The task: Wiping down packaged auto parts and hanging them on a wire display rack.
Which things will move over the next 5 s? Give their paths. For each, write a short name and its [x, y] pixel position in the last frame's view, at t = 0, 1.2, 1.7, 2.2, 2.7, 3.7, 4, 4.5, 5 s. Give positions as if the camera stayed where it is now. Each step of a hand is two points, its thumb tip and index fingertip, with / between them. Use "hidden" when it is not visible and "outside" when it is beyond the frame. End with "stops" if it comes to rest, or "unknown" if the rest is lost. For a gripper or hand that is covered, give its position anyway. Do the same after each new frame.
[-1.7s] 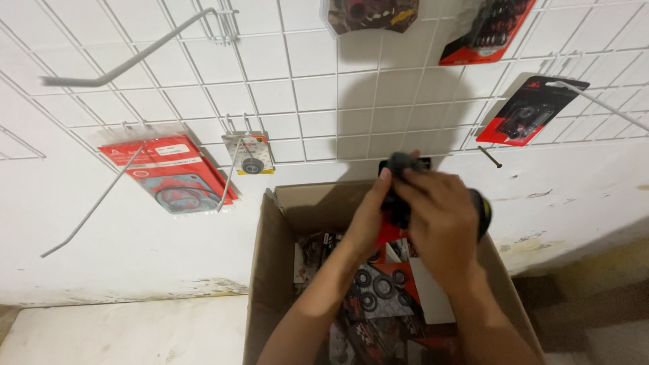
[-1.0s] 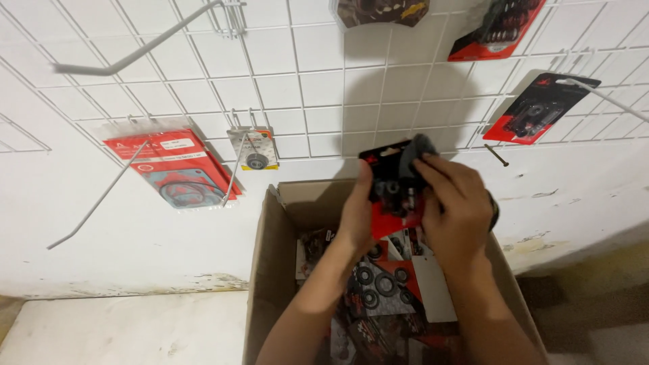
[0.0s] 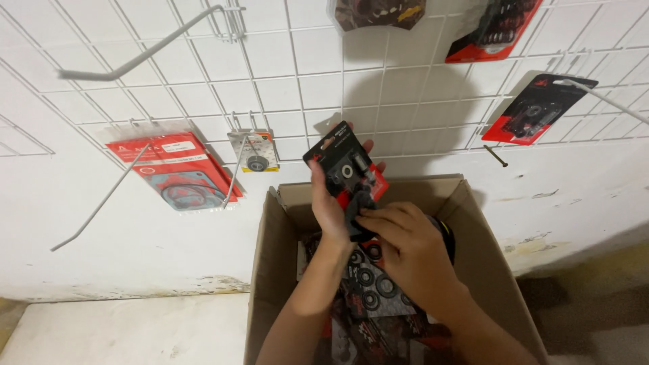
black and red auto part blister pack: [347, 168] [384, 193] [399, 206] [397, 203] [393, 200] [412, 225] [399, 209] [410, 222] [403, 220]
dark gray and yellow cloth: [396, 228] [421, 208] [419, 189] [431, 181] [443, 180] [430, 191] [438, 220] [432, 189] [424, 191]
left hand: [312, 163]/[337, 127] [345, 140]/[395, 148] [376, 144]/[403, 152] [378, 141]/[397, 146] [368, 156]/[399, 151] [388, 184]/[429, 181] [365, 175]/[406, 154] [390, 179]/[425, 169] [387, 151]/[408, 168]
right hand: [382, 241]/[363, 220] [410, 202]/[383, 206] [420, 188]/[393, 182] [429, 182]/[402, 177] [435, 180]/[411, 174] [436, 192]/[412, 182] [430, 242]/[404, 222] [435, 214]/[421, 184] [430, 198]/[410, 180]

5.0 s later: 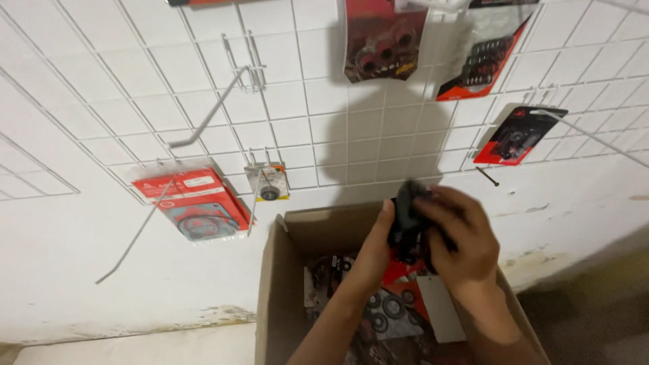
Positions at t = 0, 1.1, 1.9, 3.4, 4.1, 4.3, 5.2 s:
black and red auto part blister pack: [408, 241] [402, 235] [403, 236] [382, 222] [360, 209] [363, 213] [400, 236]
dark gray and yellow cloth: [424, 215] [435, 227] [428, 222] [419, 235] [418, 252] [431, 235] [440, 215]
left hand: [389, 182]/[409, 195] [379, 177]/[399, 184] [375, 185]/[391, 189] [353, 192]/[388, 182] [333, 187]/[356, 163] [345, 191]/[367, 175] [387, 190]/[397, 200]
right hand: [429, 220]/[412, 206] [420, 221]/[394, 215] [423, 219]/[398, 212] [393, 254]/[379, 238] [398, 266]/[380, 250] [419, 240]/[396, 232] [419, 212]/[400, 209]

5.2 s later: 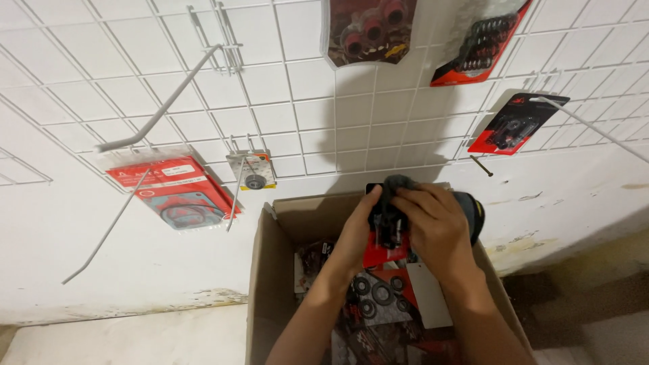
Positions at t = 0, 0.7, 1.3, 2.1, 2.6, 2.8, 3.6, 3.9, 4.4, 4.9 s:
black and red auto part blister pack: [387, 225] [386, 224] [370, 217] [347, 205] [368, 212] [392, 227] [382, 221] [387, 224] [373, 206] [366, 196]
dark gray and yellow cloth: [428, 206] [431, 206] [407, 216] [414, 224] [407, 222] [423, 203] [437, 203] [420, 199] [404, 250] [378, 214]
left hand: [374, 178]/[385, 188] [351, 185]/[379, 183] [351, 176]/[372, 183] [327, 165]/[349, 162] [343, 168]/[379, 174] [388, 171]/[387, 182] [357, 170]/[377, 188] [385, 174]/[381, 184] [361, 180]/[357, 171] [334, 184]/[367, 151]
right hand: [407, 202]/[387, 199] [418, 202]/[393, 197] [373, 231]/[362, 224] [396, 221]/[379, 225] [408, 221]/[383, 226] [416, 199]/[393, 199] [425, 194]/[406, 193] [419, 198]/[399, 195] [387, 208]/[401, 183] [364, 243]/[363, 206]

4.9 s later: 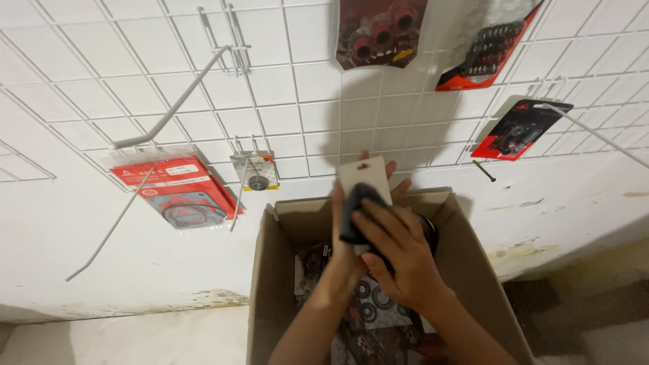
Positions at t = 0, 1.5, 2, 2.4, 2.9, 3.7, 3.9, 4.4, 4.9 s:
black and red auto part blister pack: [368, 201] [386, 213] [390, 211] [400, 215] [396, 225] [385, 217] [390, 215] [385, 210] [385, 223]
dark gray and yellow cloth: [379, 219] [401, 200] [380, 220] [390, 213] [413, 187] [403, 189] [385, 204] [377, 212] [396, 197]
left hand: [336, 189]/[369, 156] [357, 207]/[373, 183] [356, 200]/[396, 174] [379, 213]/[397, 201] [369, 204]/[396, 194] [353, 194]/[384, 181] [362, 188]/[374, 183] [357, 185]/[392, 177] [357, 192]/[392, 185]
right hand: [365, 248]/[365, 211] [393, 217]/[390, 195] [376, 238]/[371, 213] [385, 226]/[381, 205] [405, 208]/[401, 186] [392, 209]/[390, 188] [380, 221]/[378, 197] [371, 234]/[365, 207] [396, 214]/[378, 196]

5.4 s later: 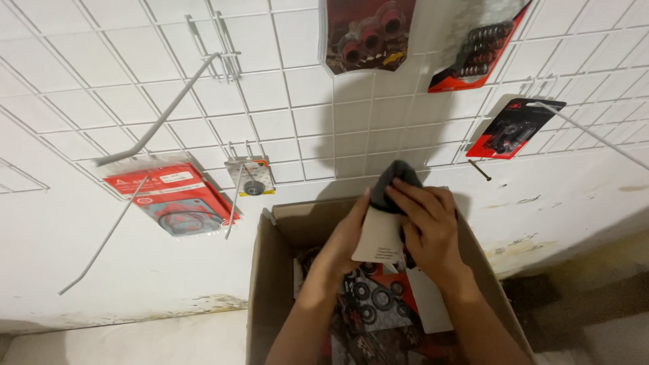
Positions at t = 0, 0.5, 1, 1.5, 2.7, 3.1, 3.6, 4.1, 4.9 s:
black and red auto part blister pack: [382, 221] [378, 217] [355, 196] [373, 203] [384, 214] [382, 211] [387, 206] [387, 219] [389, 221]
dark gray and yellow cloth: [399, 193] [403, 193] [367, 223] [365, 225] [376, 211] [393, 228] [444, 205] [410, 210] [441, 204]
left hand: [377, 175]/[379, 194] [360, 177]/[360, 194] [317, 192]/[355, 170] [338, 195]/[372, 169] [361, 189]/[390, 187] [381, 198]/[378, 161] [366, 190]/[371, 180] [352, 192]/[385, 163] [351, 189]/[389, 164]
right hand: [404, 212]/[382, 196] [404, 212]/[385, 193] [371, 249]/[356, 221] [366, 247]/[357, 223] [376, 235]/[369, 209] [377, 222]/[393, 189] [429, 202]/[448, 173] [416, 214]/[390, 200] [433, 200]/[402, 192]

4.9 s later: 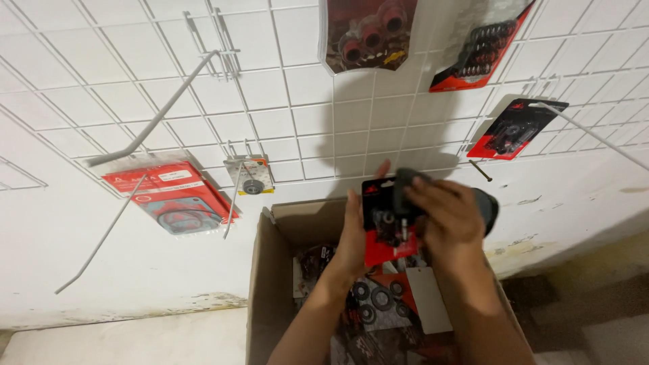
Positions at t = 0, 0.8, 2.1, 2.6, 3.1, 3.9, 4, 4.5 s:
black and red auto part blister pack: [389, 220] [373, 212] [334, 199] [329, 196] [331, 197] [378, 216] [363, 204] [377, 219]
dark gray and yellow cloth: [441, 203] [413, 227] [420, 229] [367, 243] [382, 228] [403, 205] [394, 222] [409, 236]
left hand: [351, 188]/[390, 164] [349, 186]/[378, 159] [303, 180]/[308, 151] [312, 193]/[306, 159] [308, 192]/[304, 157] [361, 185]/[387, 169] [341, 179]/[368, 158] [357, 185]/[389, 171]
right hand: [434, 199]/[402, 191] [406, 245]/[379, 223] [395, 230]/[366, 219] [377, 263]/[360, 228] [393, 250]/[369, 223] [416, 225]/[398, 202] [409, 243]/[393, 213] [399, 252]/[380, 231]

